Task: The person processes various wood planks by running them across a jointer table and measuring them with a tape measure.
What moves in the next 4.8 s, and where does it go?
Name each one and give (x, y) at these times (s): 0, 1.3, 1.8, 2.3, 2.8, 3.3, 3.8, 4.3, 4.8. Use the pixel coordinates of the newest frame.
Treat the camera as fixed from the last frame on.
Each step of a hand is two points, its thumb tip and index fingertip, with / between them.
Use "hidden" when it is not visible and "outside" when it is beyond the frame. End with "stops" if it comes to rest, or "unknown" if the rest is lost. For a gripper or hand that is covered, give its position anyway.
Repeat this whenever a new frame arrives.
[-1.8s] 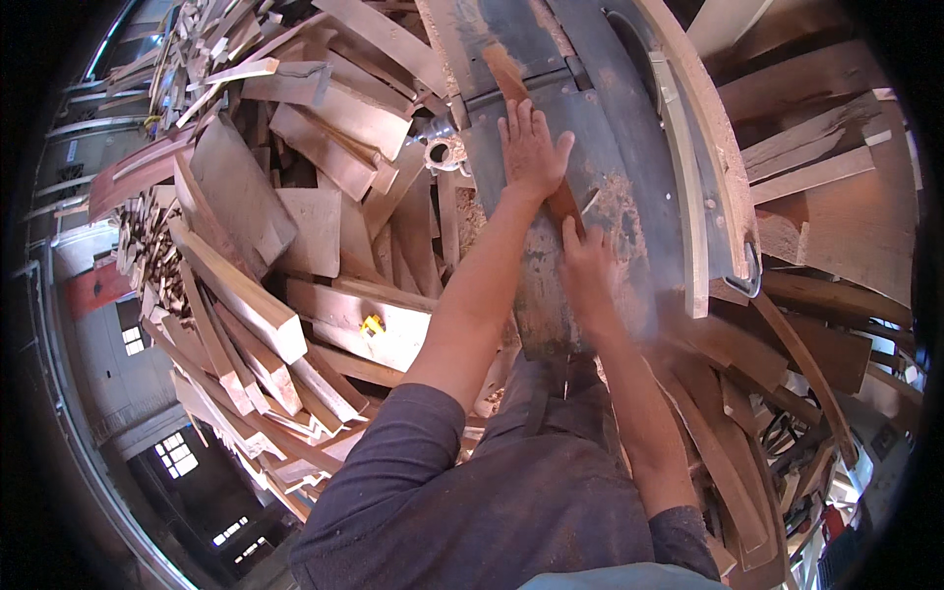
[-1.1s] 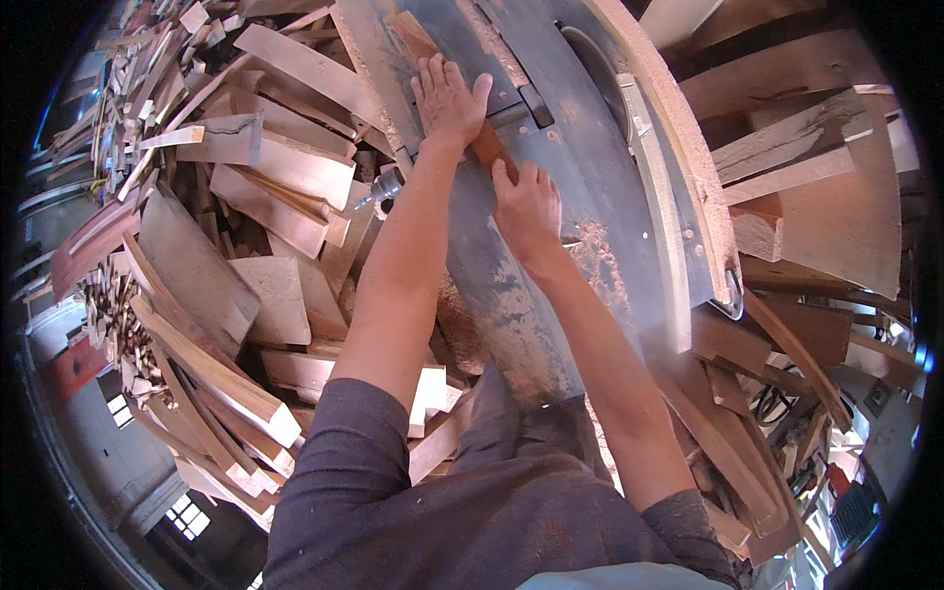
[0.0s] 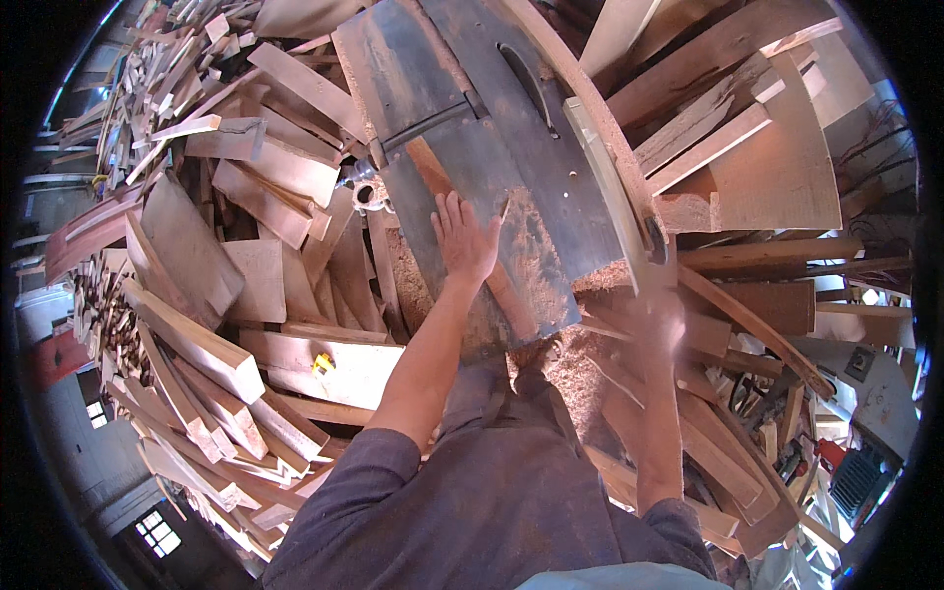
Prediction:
reddish-brown wood strip: (472, 239) (436, 163) (418, 115) (407, 76) (399, 65) (466, 200) (513, 277) (491, 268) (481, 241)
left hand: (488, 220)/(454, 202) (453, 138)/(428, 123) (434, 91)/(412, 79) (416, 51)/(399, 42) (392, 44)/(381, 42) (424, 166)/(446, 156) (500, 248)/(508, 244) (507, 248)/(481, 227) (495, 219)/(469, 197)
right hand: (640, 292)/(649, 292) (452, 251)/(463, 210) (428, 189)/(439, 151) (406, 129)/(419, 97) (443, 213)/(443, 179) (528, 322)/(544, 293) (554, 381)/(572, 352) (532, 357)/(541, 337) (523, 337)/(519, 310)

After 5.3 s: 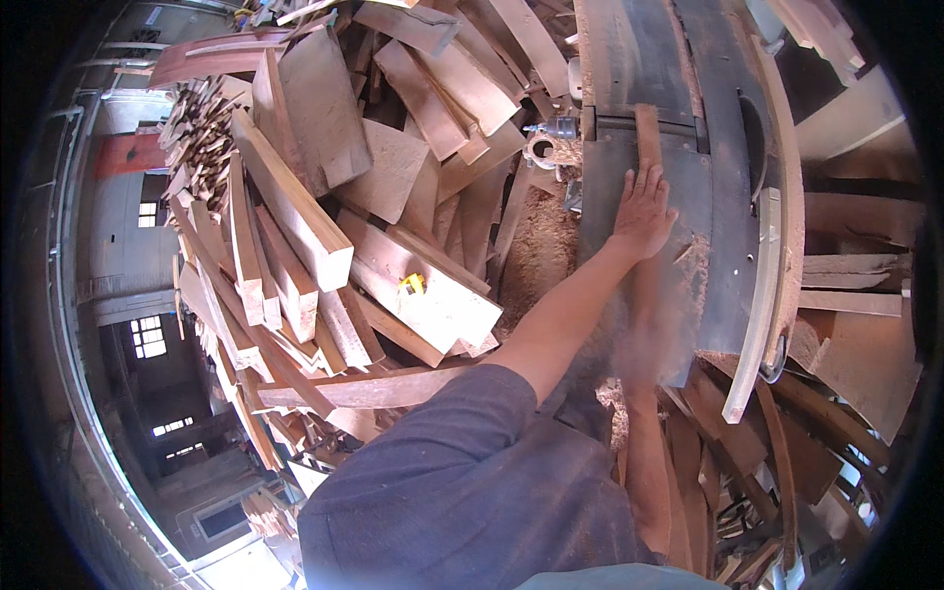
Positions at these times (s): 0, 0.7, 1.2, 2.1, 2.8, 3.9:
reddish-brown wood strip: (647, 224) (654, 180) (655, 149) (656, 127) (657, 87) (658, 45)
left hand: (672, 212)/(660, 180) (677, 159)/(663, 132) (678, 130)/(664, 105) (668, 99)/(662, 76) (670, 75)/(665, 57) (667, 28)/(662, 9)
right hand: (634, 330)/(646, 303) (647, 280)/(655, 252) (652, 248)/(659, 221) (631, 211)/(655, 185) (640, 176)/(658, 150) (645, 101)/(660, 81)

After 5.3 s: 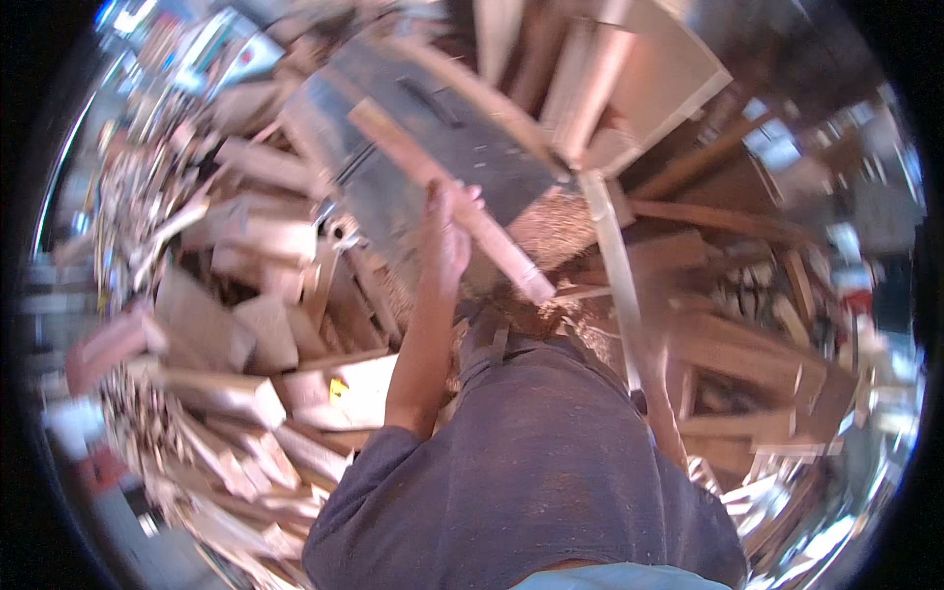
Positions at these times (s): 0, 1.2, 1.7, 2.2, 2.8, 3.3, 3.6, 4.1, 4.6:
reddish-brown wood strip: (451, 198) (485, 240) (504, 235) (607, 227) (715, 432) (722, 546) (831, 551) hidden hidden
pale thin wood strip: (617, 273) (795, 305) stops
left hand: (428, 191)/(447, 184) (490, 253)/(491, 251) (506, 246)/(507, 239) (620, 280)/(617, 274) (595, 347)/(594, 341) (614, 348)/(604, 338) (590, 341)/(574, 335) (506, 368)/(497, 370) (471, 365)/(470, 368)
right hand: (631, 331)/(633, 335) (769, 310)/(772, 323) (768, 313)/(781, 316) (590, 340)/(618, 320) (637, 443)/(635, 446) (682, 542)/(677, 549) (833, 548)/(828, 557) (589, 342)/(583, 328) (628, 368)/(630, 359)

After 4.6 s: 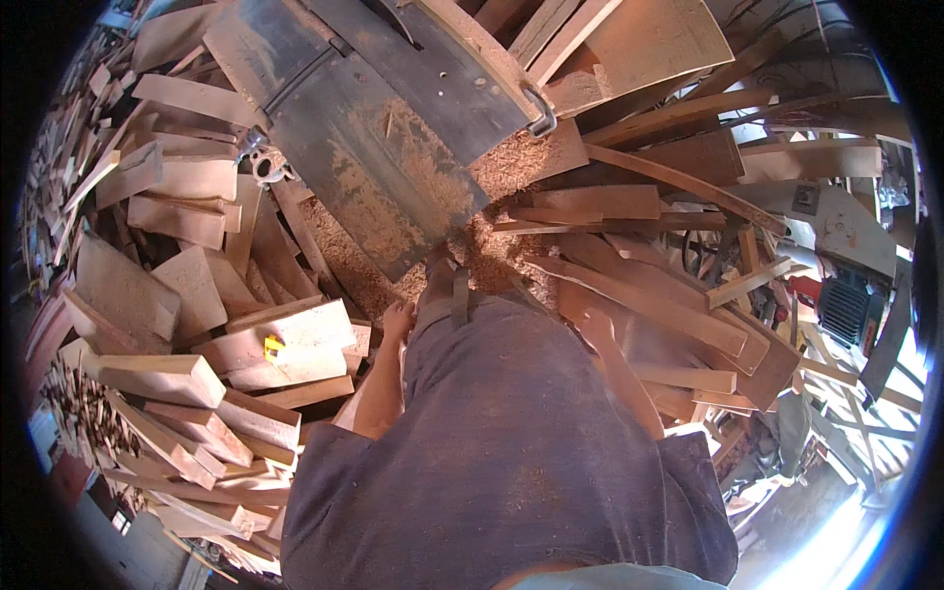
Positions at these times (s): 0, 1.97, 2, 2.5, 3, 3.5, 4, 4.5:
wide plank with a dark crack: (130, 173) (130, 173) (130, 173) (140, 171) (123, 187) (104, 222) (121, 239) (192, 313)
left hand: (413, 305)/(411, 307) (196, 195)/(204, 200) (192, 192)/(200, 196) (160, 175)/(170, 176) (167, 200)/(175, 198) (192, 249)/(207, 246) (192, 272)/(211, 250) (239, 267)/(257, 243)
right hand: (578, 318)/(579, 308) (515, 285)/(525, 277) (511, 285)/(521, 277) (474, 305)/(490, 298) (403, 296)/(417, 287) (186, 186)/(201, 185) (214, 228)/(229, 227) (344, 232)/(346, 229)

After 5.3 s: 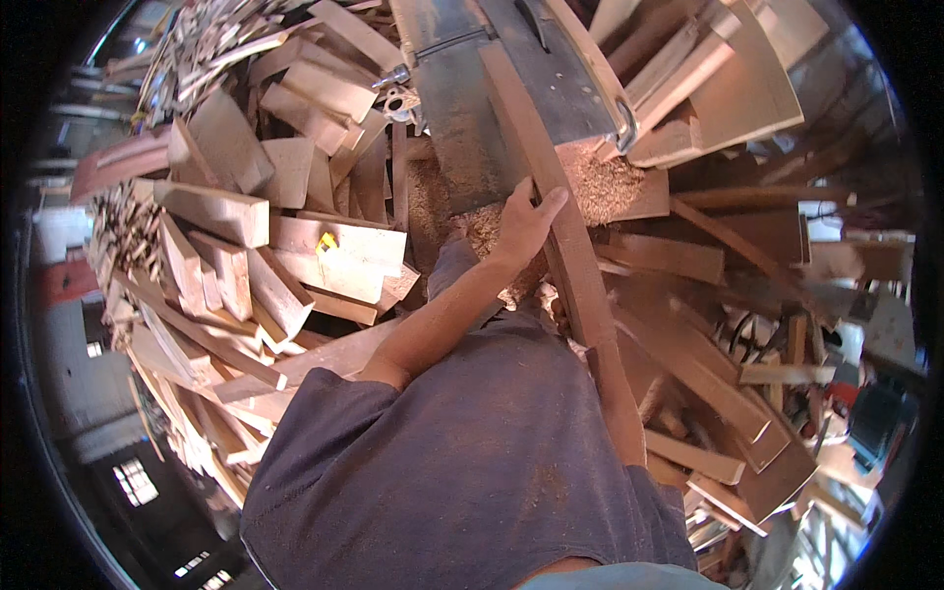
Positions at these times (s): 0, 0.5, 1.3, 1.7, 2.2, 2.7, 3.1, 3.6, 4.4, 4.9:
wide plank with a dark crack: (555, 199) (546, 213) (552, 208) (548, 204) (544, 190) (523, 188) (514, 194) (515, 199) (514, 201) (520, 216)
left hand: (561, 190)/(550, 187) (537, 205)/(536, 214) (534, 179)/(525, 198) (531, 176)/(524, 199) (530, 181)/(524, 198) (511, 193)/(534, 200) (517, 220)/(535, 225) (532, 249)/(541, 254) (530, 250)/(543, 258) (531, 260)/(546, 272)
right hand: (589, 284)/(563, 283) (584, 290)/(560, 291) (569, 315)/(573, 304) (557, 320)/(568, 311) (580, 322)/(587, 312) (617, 308)/(614, 297) (638, 282)/(634, 278) (624, 285)/(622, 285) (623, 286)/(613, 284) (635, 295)/(614, 287)

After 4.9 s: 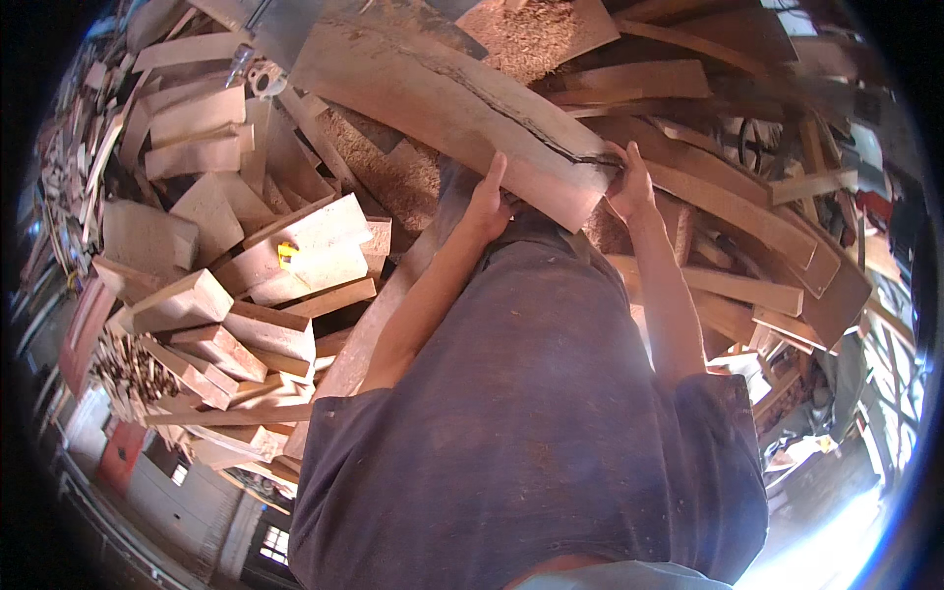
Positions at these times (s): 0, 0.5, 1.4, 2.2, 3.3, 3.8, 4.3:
wide plank with a dark crack: (460, 118) (462, 118) (465, 106) (466, 65) (482, 65) (471, 50) (494, 61)
left hand: (498, 155)/(520, 157) (479, 153)/(509, 161) (420, 127)/(474, 121) (426, 91)/(471, 94) (497, 72)/(498, 108) (378, 3)/(374, 38) outside/(308, 14)
right hand: (630, 142)/(602, 140) (598, 244)/(590, 244) (602, 170)/(596, 161) (608, 157)/(600, 106) (588, 193)/(617, 162) (607, 193)/(632, 160) (621, 202)/(640, 171)

